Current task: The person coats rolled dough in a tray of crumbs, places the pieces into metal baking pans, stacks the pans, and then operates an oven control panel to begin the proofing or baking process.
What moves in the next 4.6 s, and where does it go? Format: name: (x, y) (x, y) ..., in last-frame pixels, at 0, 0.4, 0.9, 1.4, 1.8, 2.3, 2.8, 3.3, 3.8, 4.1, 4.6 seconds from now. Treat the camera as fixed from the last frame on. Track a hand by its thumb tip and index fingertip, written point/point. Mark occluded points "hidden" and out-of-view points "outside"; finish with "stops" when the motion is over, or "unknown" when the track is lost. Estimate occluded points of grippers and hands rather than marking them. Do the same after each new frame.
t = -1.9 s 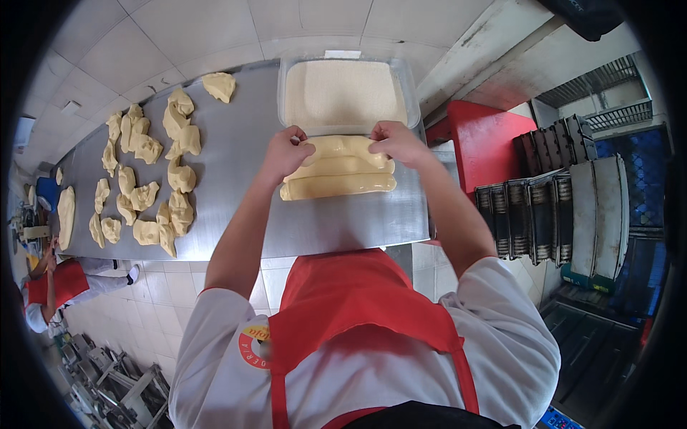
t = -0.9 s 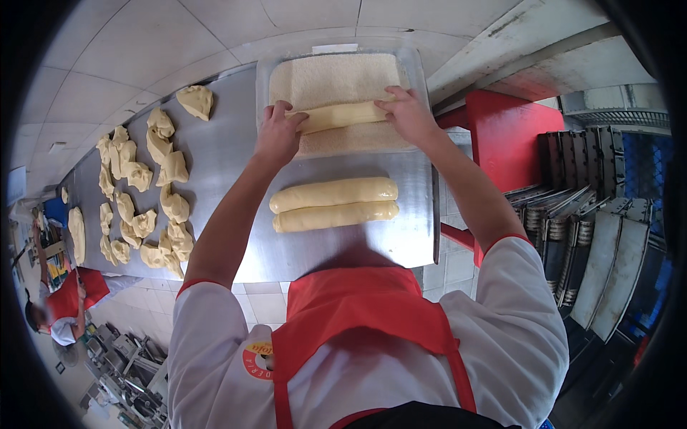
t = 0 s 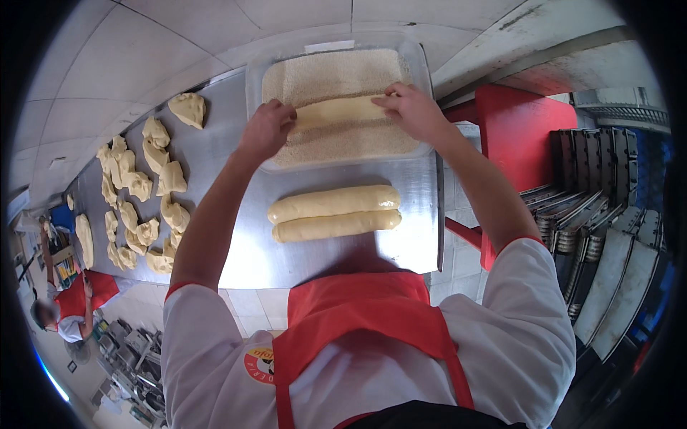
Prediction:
long rolled dough log: (337, 110) (346, 115) (370, 160) (610, 349) hidden (647, 262) (641, 250) (651, 282) hidden hidden hidden
long rolled dough log: (334, 201) (334, 201) (334, 201) (334, 201) (334, 201) (334, 201) (334, 201) (334, 201) (334, 201) (334, 201) (345, 187)
left hand: (289, 128)/(293, 117) (294, 141)/(303, 137) (286, 124)/(308, 130) (664, 244)/(647, 245) unknown
right hand: (389, 112)/(376, 101) (392, 124)/(379, 114) (443, 163)/(420, 156) (607, 394)/(608, 371) unknown

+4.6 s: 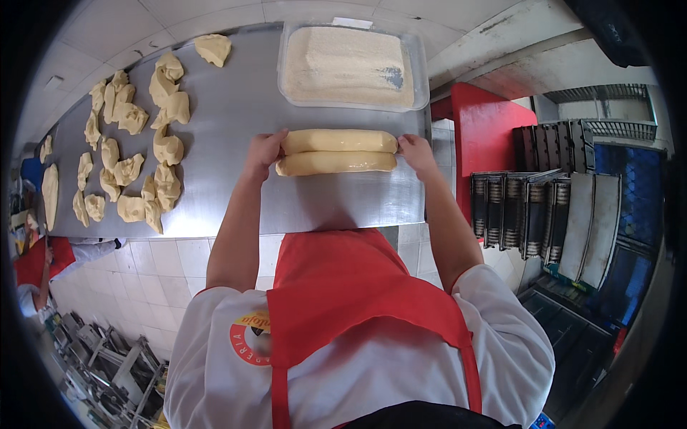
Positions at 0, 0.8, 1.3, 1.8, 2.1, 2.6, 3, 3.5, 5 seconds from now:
long rolled dough log: (339, 140) (351, 51) (341, 51) (342, 46) (344, 61) (341, 60) (390, 138) (637, 235) (615, 226)
left hand: (282, 136)/(282, 143) (289, 65)/(301, 48) (315, 68)/(322, 54) (313, 48)/(318, 42) (310, 73)/(321, 59) (301, 53)/(307, 48) (339, 80)/(351, 99) (647, 172)/(638, 172) (637, 181)/(643, 181)
right hand: (394, 134)/(393, 134) (418, 69)/(407, 55) (375, 71)/(365, 54) (375, 55)/(365, 41) (383, 77)/(368, 61) (384, 64)/(374, 58) (459, 145)/(441, 146) (641, 278)/(634, 270) (619, 272)/(629, 267)

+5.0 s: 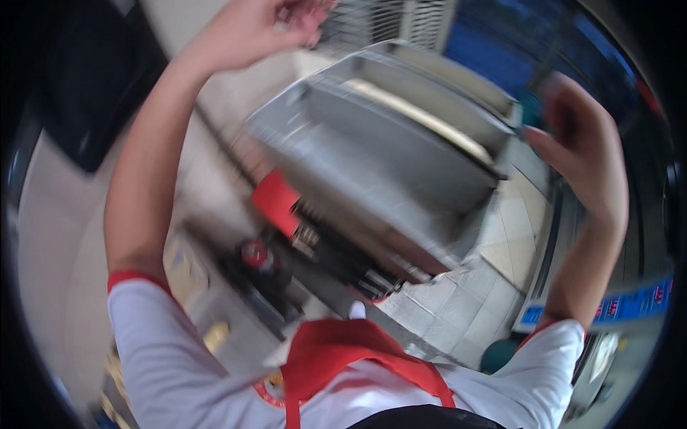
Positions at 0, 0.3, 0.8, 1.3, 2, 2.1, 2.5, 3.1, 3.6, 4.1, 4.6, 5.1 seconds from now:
long rolled dough log: (214, 339) (214, 339) (214, 339) (214, 339) (213, 341) (212, 341) (184, 336) (179, 289) (186, 295) (183, 290) (185, 291) (178, 292)
left hand: (314, 37)/(331, 9) (166, 233)/(160, 220) (168, 300)/(165, 297) (179, 323)/(176, 315) (186, 359)/(193, 357) (188, 358)/(196, 357) (175, 356)/(172, 351) (173, 314)/(169, 301) (172, 313)/(174, 306) (167, 309)/(169, 302) (168, 309)/(170, 301) (161, 308)/(166, 300)
right hand: (545, 143)/(549, 103) (409, 343)/(422, 340) (189, 291)/(184, 279) (197, 304)/(188, 293) (232, 311)/(236, 309) (228, 315)/(233, 316) (197, 321)/(194, 315) (198, 274)/(187, 271) (201, 277)/(194, 278) (197, 272)/(193, 273) (203, 273)/(193, 272) (190, 274)/(190, 268)

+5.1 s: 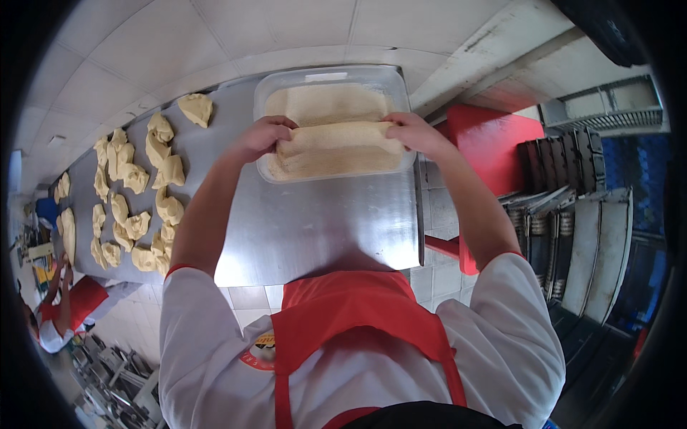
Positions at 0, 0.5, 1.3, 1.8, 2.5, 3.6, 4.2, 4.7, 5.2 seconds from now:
long rolled dough log: (339, 135) (565, 217) (611, 261) (609, 252) (615, 293) (615, 293) (615, 293) (615, 293) hidden
left hand: (293, 136)/(301, 129) (502, 88)/(513, 111) (622, 223)/(622, 210) (618, 211)/(623, 203) (635, 248)/(642, 242) (475, 313)/(458, 292) (481, 358)/(483, 341) (548, 311)/(548, 305) (580, 244)/(577, 242)
right hand: (390, 135)/(383, 125) (603, 275)/(594, 266) (604, 290)/(602, 290) (597, 289)/(597, 281) (621, 302)/(627, 299) (513, 312)/(515, 305) (508, 327)/(509, 323) (546, 307)/(549, 300) (597, 268)/(600, 263)

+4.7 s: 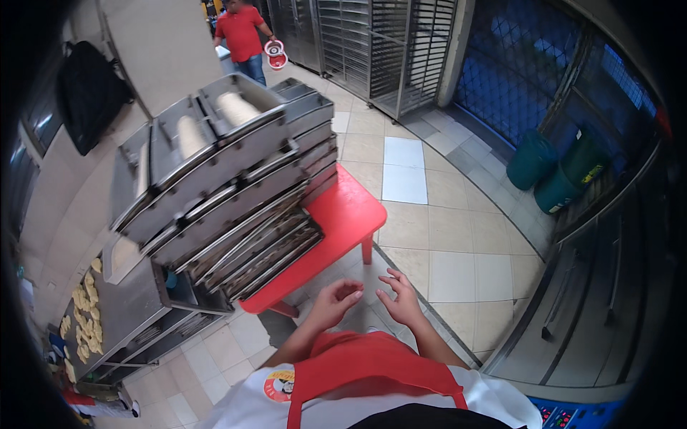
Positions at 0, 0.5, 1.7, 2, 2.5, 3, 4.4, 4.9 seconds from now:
metal-framed proofing cabinet door: hidden hidden hidden hidden (300, 30) (300, 30) (300, 30) (301, 16)
left hand: (358, 294)/(358, 287) (425, 169)/(425, 172) (329, 137)/(326, 145) (305, 87)/(302, 93) (282, 74)/(280, 78) (255, 66)/(253, 70) (251, 42)/(250, 44) (254, 41)/(254, 42)
right hand: (381, 290)/(384, 276) (471, 158)/(472, 148) (377, 60)/(377, 61) (381, 86)/(383, 89) (325, 55)/(327, 57) (292, 22)/(295, 25) (306, 20)/(308, 22) (296, 18)/(298, 19)

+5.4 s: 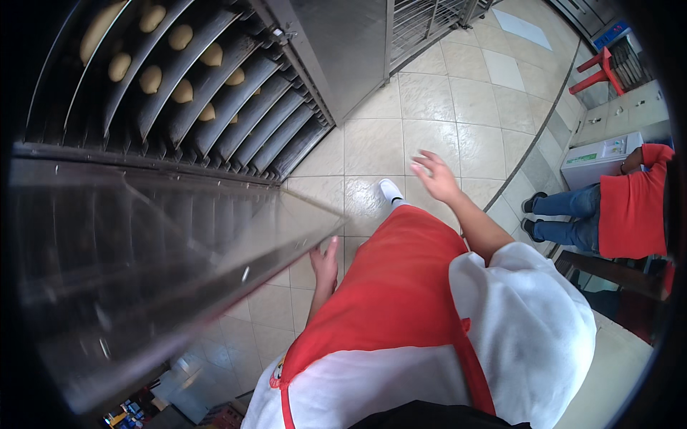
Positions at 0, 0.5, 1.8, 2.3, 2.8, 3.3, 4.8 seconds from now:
metal-framed proofing cabinet door: (172, 263) (186, 184) hidden hidden hidden hidden hidden
left hand: (328, 240)/(317, 236) (346, 197)/(333, 200) (516, 17)/(510, 17) (536, 4)/(532, 4) (576, 3)/(574, 2) unknown
right hand: (416, 168)/(417, 159) (502, 155)/(503, 158) (580, 63)/(580, 68) (586, 43)/(588, 47) (594, 35)/(595, 39) (604, 34)/(605, 37) (593, 44)/(593, 44)

